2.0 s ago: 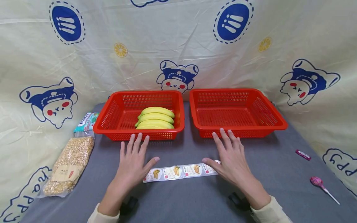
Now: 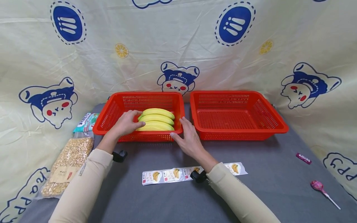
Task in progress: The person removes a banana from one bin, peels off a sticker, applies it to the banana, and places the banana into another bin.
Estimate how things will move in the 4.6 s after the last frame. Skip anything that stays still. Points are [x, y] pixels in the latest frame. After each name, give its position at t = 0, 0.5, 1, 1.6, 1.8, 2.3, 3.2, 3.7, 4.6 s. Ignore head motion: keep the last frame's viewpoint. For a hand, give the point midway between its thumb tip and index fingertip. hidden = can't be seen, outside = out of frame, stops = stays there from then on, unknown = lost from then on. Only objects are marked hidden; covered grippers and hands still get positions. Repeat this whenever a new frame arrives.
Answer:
yellow banana: [155, 126] [155, 126] [155, 127] [154, 128] [154, 128] [154, 128] [153, 117] [146, 110] [153, 153]
left hand: [150, 119] [151, 122] [153, 126] [153, 126] [153, 125] [153, 127] [148, 115] [138, 114] [145, 155]

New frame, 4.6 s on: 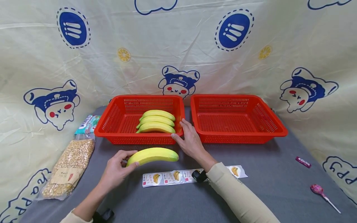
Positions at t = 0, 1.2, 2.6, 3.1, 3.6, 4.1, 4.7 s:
yellow banana: [153, 154] [183, 155] [189, 156] [186, 155] stops
white banana label sticker: [233, 172] [233, 172] [233, 172] [233, 172] [233, 172] [229, 172] [227, 180]
strip of banana stickers: [194, 175] [194, 175] [194, 175] [194, 175] [194, 175] [193, 176] [189, 182]
left hand: [146, 157] [181, 155] [192, 155] [212, 168] [214, 173] [211, 174] [207, 181]

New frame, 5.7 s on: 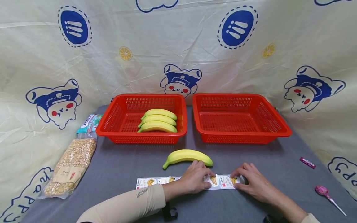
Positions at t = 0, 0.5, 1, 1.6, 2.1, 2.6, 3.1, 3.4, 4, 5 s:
white banana label sticker: [229, 181] [229, 182] [230, 183] [233, 182] [217, 170] [204, 166] [200, 168] [199, 167] [194, 160] [190, 153]
left hand: [218, 179] [218, 180] [219, 180] [218, 179] [211, 168] [207, 167] [203, 166] [201, 169] [194, 159] [189, 153]
right hand: [237, 181] [238, 180] [240, 183] [241, 181] [225, 171] [214, 167] [210, 168] [209, 168] [205, 159] [201, 154]

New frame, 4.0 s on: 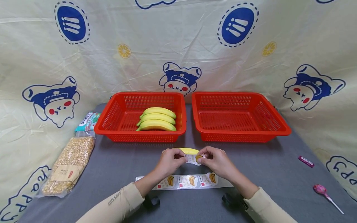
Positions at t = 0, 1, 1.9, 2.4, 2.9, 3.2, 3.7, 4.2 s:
white banana label sticker: [194, 159] [189, 152] stops
left hand: [193, 157] [188, 151] [188, 152] [189, 149] [187, 149] [187, 149] [191, 153] [190, 153]
right hand: [204, 157] [200, 153] [200, 152] [197, 150] [198, 148] [195, 149] [198, 152] [195, 155]

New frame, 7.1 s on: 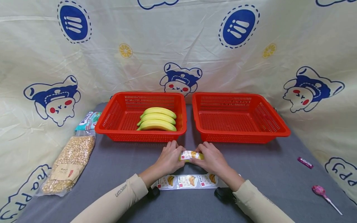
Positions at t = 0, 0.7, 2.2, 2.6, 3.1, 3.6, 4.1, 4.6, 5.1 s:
yellow banana: [189, 155] [187, 157] [188, 159] [188, 158] [200, 141] [222, 117] [227, 116] [226, 125] [223, 130]
white banana label sticker: [190, 155] [189, 156] [188, 157] [188, 157] [199, 139] [220, 114] [227, 114] [230, 124] [227, 129]
left hand: [191, 156] [186, 156] [180, 159] [180, 159] [189, 144] [209, 119] [217, 117] [222, 126] [220, 128]
right hand: [199, 157] [201, 157] [238, 134] [241, 133] [241, 134] [242, 133] [242, 133] [243, 136] [242, 136]

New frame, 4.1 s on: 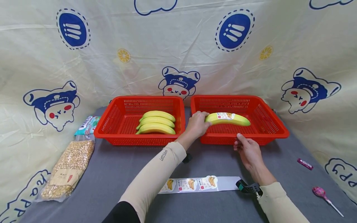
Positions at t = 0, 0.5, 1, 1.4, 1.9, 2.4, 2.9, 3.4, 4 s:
yellow banana: [225, 118] [224, 127] [221, 132] stops
white banana label sticker: [225, 116] [228, 126] [225, 131] stops
left hand: [216, 119] [220, 128] [219, 130] [219, 128] [210, 117] [178, 111] [159, 111] [153, 114] [155, 118]
right hand: [241, 135] [241, 138] [241, 138] [240, 137] [240, 135] [234, 137] [203, 142] [188, 132] [184, 128]

